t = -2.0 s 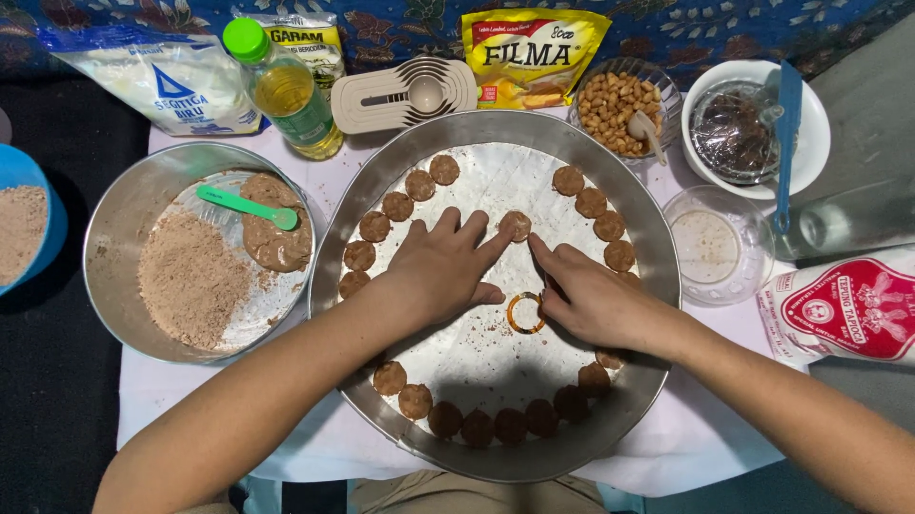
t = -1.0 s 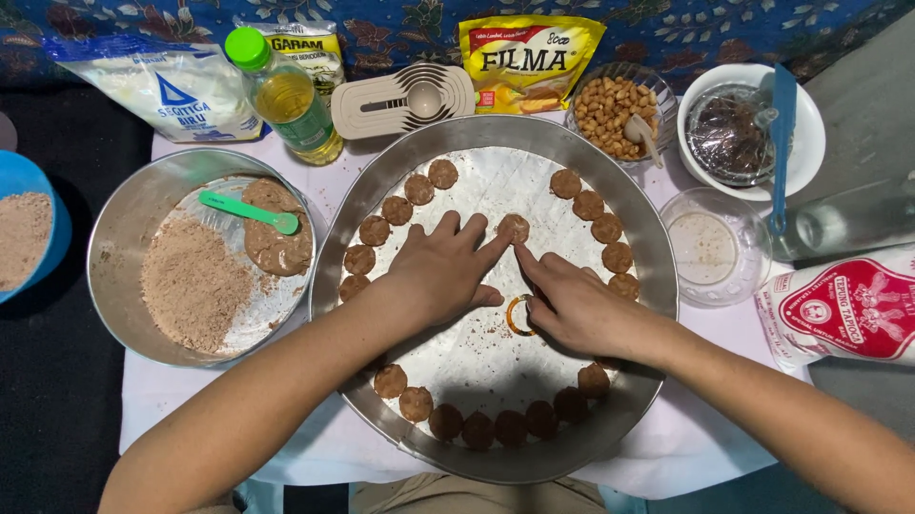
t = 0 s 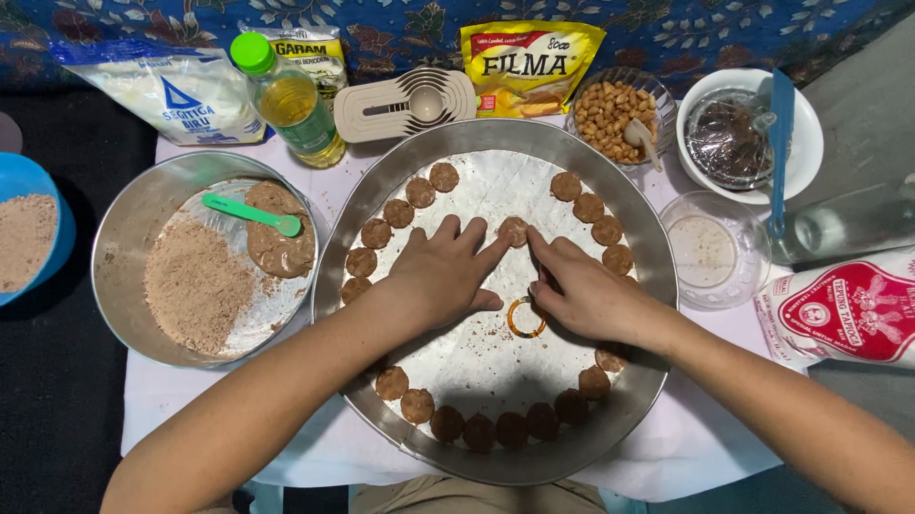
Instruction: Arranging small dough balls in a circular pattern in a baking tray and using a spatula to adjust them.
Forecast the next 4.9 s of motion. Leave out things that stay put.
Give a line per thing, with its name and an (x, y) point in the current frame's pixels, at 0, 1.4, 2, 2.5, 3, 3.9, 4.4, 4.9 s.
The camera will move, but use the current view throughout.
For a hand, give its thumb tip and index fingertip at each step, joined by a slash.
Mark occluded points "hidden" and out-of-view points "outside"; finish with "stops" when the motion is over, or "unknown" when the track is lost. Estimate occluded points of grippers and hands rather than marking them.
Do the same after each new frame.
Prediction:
left hand: (501, 301)/(507, 235) (490, 303)/(488, 234) (512, 321)/(510, 241) (518, 320)/(518, 238) (521, 318)/(522, 234) (478, 282)/(489, 245) (495, 296)/(500, 234) (477, 279)/(485, 226)
right hand: (537, 286)/(530, 233) (516, 282)/(510, 230) (507, 286)/(510, 239) (511, 286)/(515, 238) (513, 280)/(525, 236) (537, 284)/(539, 230) (527, 295)/(525, 239) (514, 312)/(510, 253)

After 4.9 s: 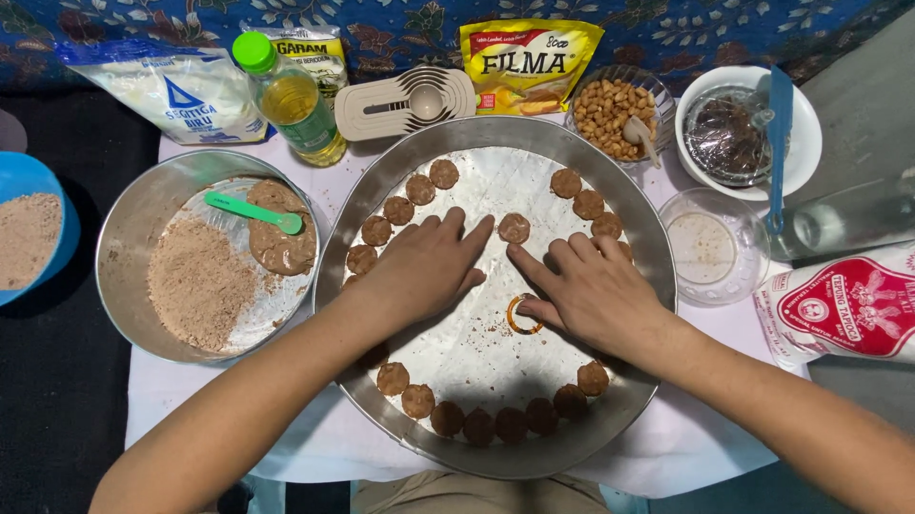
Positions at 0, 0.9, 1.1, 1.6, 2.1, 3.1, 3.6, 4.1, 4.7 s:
blue silicone spatula: (779, 137) (779, 137) (779, 137) (779, 137) (779, 137) (725, 157) (585, 234) (572, 263) (571, 253)
left hand: (481, 276)/(489, 223) (467, 290)/(467, 232) (467, 290)/(467, 231) (467, 290)/(467, 231) (466, 294)/(469, 228) (469, 287)/(473, 229) (461, 294)/(458, 258) (470, 316)/(480, 263) (470, 321)/(477, 264)
right hand: (518, 308)/(514, 250) (496, 270)/(499, 224) (499, 258)/(498, 214) (510, 251)/(509, 209) (638, 165)/(644, 100) (727, 199)/(721, 206) (622, 276)/(587, 228) (603, 283)/(560, 268) (600, 270)/(566, 259)

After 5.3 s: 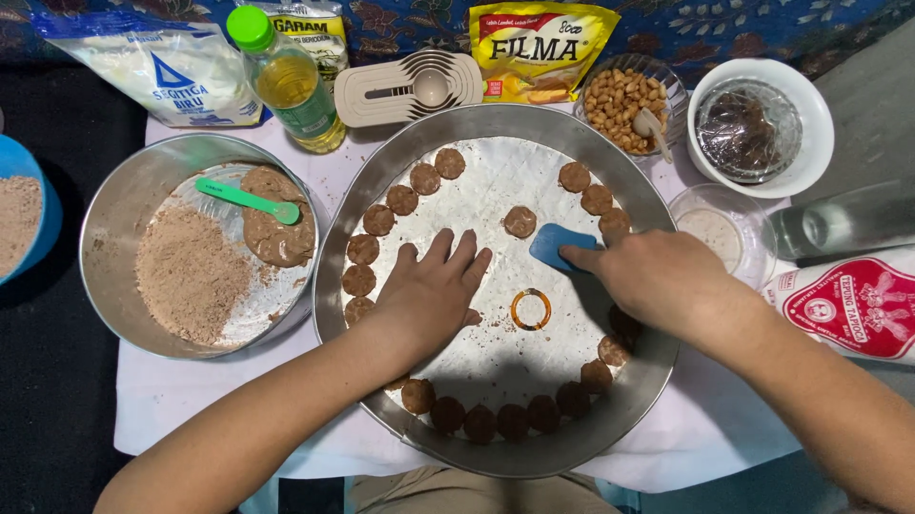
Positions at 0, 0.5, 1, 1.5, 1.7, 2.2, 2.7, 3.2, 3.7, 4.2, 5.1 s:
round brown dough piece: (519, 221) (519, 221) (519, 221) (519, 221) (519, 221) (519, 221) (517, 216) (501, 190) (482, 166) (479, 163) (472, 158)
blue silicone spatula: (578, 251) (522, 269) (502, 254) (502, 240) (507, 262) (556, 257) (543, 245) (524, 213) (507, 188) (513, 181) (515, 170)
left hand: (475, 317)/(482, 256) (475, 319)/(475, 259) (467, 314)/(466, 260) (464, 309)/(464, 261) (467, 309)/(464, 262) (468, 309)/(465, 260) (474, 306)/(467, 257) (472, 313)/(465, 262) (474, 287)/(478, 234) (504, 234)/(484, 184) (507, 236)/(475, 179)
right hand: (621, 267)/(576, 262) (577, 290)/(547, 269) (538, 291)/(527, 260) (536, 281)/(527, 245) (556, 293)/(527, 258) (583, 280)/(555, 255) (565, 267)/(555, 249) (547, 233)/(532, 211) (531, 205)/(508, 182) (528, 204)/(505, 181) (532, 188)/(502, 183)

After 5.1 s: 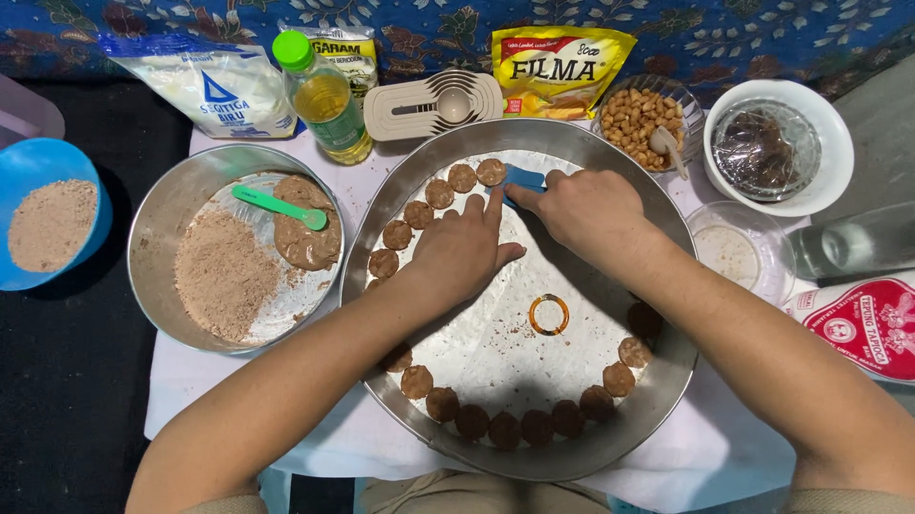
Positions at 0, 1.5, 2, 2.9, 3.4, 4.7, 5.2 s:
blue silicone spatula: (532, 183) (528, 184) (527, 186) (557, 209) (582, 266) (821, 153) (816, 174)
left hand: (522, 247)/(493, 192) (514, 250)/(481, 197) (505, 250)/(472, 191) (514, 238)/(507, 184) (547, 214)/(554, 200) (488, 328)/(486, 325) (472, 312)/(466, 310)
right hand: (547, 201)/(519, 195) (547, 202)/(519, 196) (548, 201)/(519, 193) (580, 218)/(548, 215) (615, 292)/(566, 260) (821, 187)/(841, 149) (638, 339)/(623, 304)

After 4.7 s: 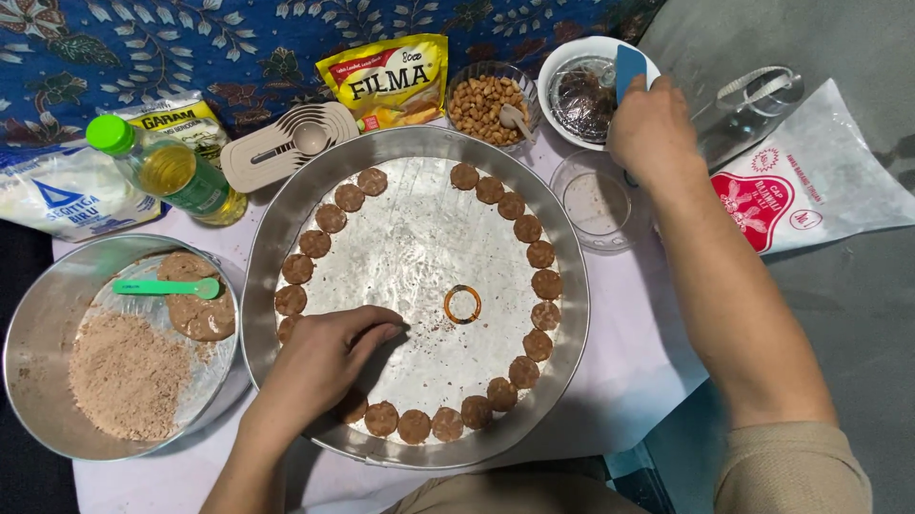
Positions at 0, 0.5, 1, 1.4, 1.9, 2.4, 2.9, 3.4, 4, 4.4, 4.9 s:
blue silicone spatula: (631, 89) (632, 108) stops
orange ring cutter: (462, 304) (462, 304) (462, 304) (462, 304) (460, 293) (429, 255) (408, 249) stops
left hand: (397, 333)/(398, 331) (377, 323)/(373, 324) (371, 310)/(376, 300) (388, 322)/(395, 317) (403, 333)/(400, 333) (443, 481)/(456, 436) (486, 456)/(479, 440) (487, 460)/(484, 421) (491, 450)/(472, 425) (400, 391)/(404, 365) (397, 393)/(401, 373)
right hand: (640, 116)/(646, 81) (530, 295)/(506, 268) (522, 268)/(504, 247) (515, 259)/(498, 243) (468, 278)/(474, 274) (435, 245)/(454, 232) (523, 278)/(482, 246) (530, 324)/(504, 315) (533, 321)/(509, 312) (543, 352)/(541, 327) (549, 386)/(547, 359)

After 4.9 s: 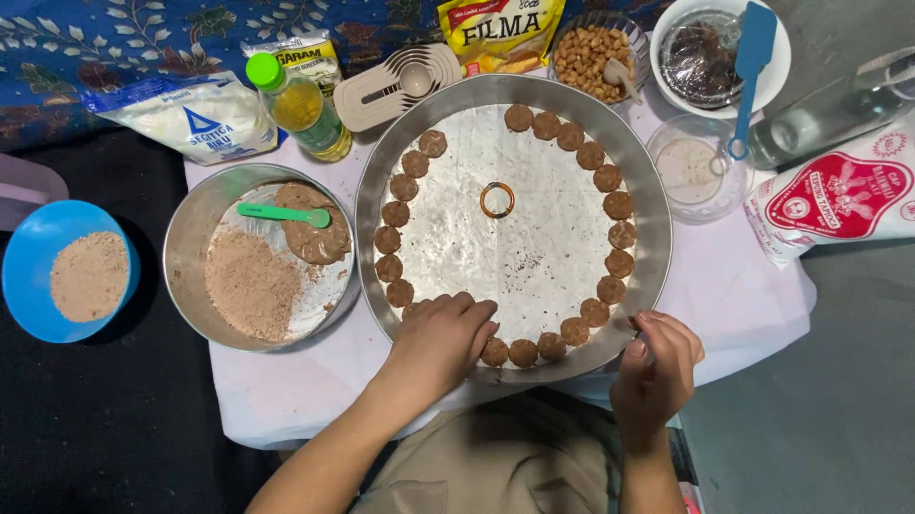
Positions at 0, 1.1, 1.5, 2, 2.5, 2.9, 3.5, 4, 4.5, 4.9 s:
left hand: (490, 329)/(491, 312) (503, 299)/(505, 277) (504, 287)/(506, 265) (501, 294)/(501, 266) (493, 224)/(500, 178) (497, 224)/(497, 187) (498, 221)/(501, 186) (498, 220)/(500, 187) (500, 220)/(501, 188) (498, 218)/(504, 177)
right hand: (637, 339)/(637, 316) (554, 275)/(537, 253) (738, 219)/(731, 191) (710, 213)/(693, 197) (546, 218)/(520, 202) (532, 224)/(500, 205) (531, 217)/(500, 209) (534, 214)/(517, 209) (534, 221)/(505, 210) (536, 224)/(505, 211)

